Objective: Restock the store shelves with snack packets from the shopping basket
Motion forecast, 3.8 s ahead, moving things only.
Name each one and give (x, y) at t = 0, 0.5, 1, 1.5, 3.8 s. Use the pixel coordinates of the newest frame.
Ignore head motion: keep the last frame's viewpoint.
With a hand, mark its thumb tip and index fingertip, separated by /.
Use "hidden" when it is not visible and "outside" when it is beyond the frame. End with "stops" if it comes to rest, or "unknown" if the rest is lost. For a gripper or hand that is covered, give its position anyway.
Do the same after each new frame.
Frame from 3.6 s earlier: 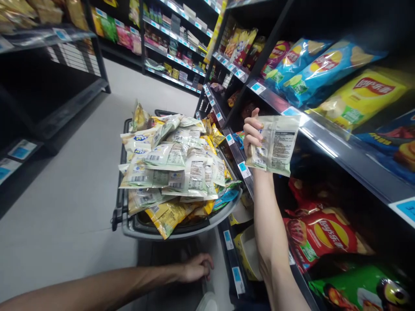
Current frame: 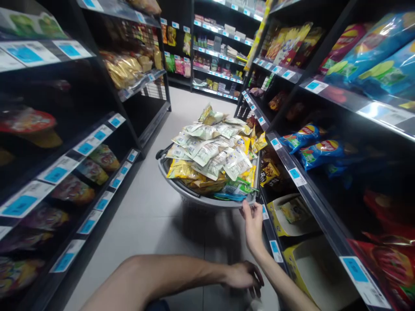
pale green snack packet: (235, 162) (236, 163) (266, 161) (272, 206) hidden
left hand: (258, 289)/(261, 287) (260, 287)/(262, 286) (253, 267)/(258, 261) (276, 229)/(263, 201) (346, 213)/(347, 220)
right hand: (246, 203)/(247, 204) (250, 161)/(254, 160) (278, 153)/(279, 147) (278, 192)/(277, 194) (271, 194)/(268, 188)

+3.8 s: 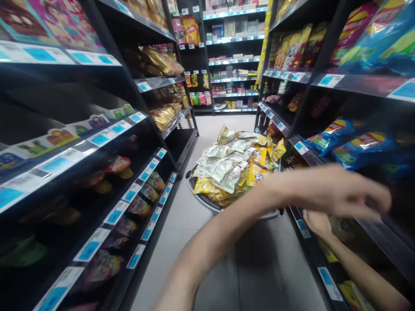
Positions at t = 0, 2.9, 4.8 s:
left hand: (377, 225)/(377, 233) (223, 173)/(228, 159) (236, 180)/(239, 162)
right hand: (306, 207)/(301, 199) (323, 219)/(339, 212) unknown

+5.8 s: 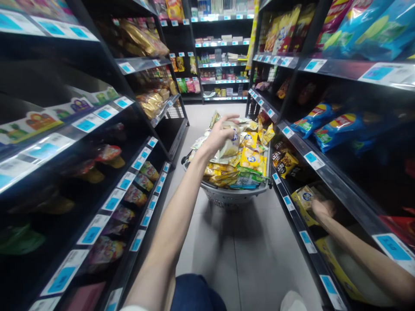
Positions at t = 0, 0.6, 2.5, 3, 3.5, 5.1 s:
pale green snack packet: (227, 141) (245, 146) hidden hidden hidden (307, 196)
pale green snack packet: hidden hidden (206, 149) (209, 144) (220, 114) (337, 227)
left hand: (234, 135)/(240, 118) (249, 137)/(264, 121) (209, 121)/(207, 113) (216, 145)/(203, 137) (215, 120)/(214, 112) unknown
right hand: (315, 195)/(315, 194) (286, 166)/(287, 167) unknown

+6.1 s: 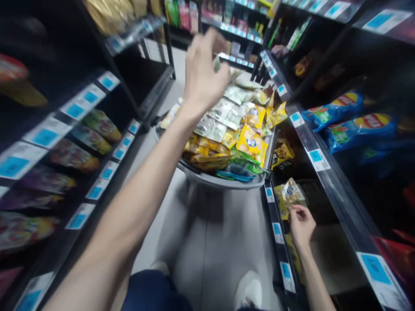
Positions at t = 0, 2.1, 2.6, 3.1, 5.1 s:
left hand: (231, 64)/(233, 50) (301, 148)/(317, 147) (256, 61)/(275, 45) (228, 105)/(231, 104) unknown

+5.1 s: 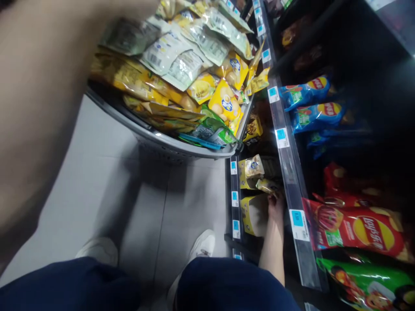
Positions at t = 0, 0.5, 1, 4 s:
pale green snack packet: hidden outside outside (258, 180)

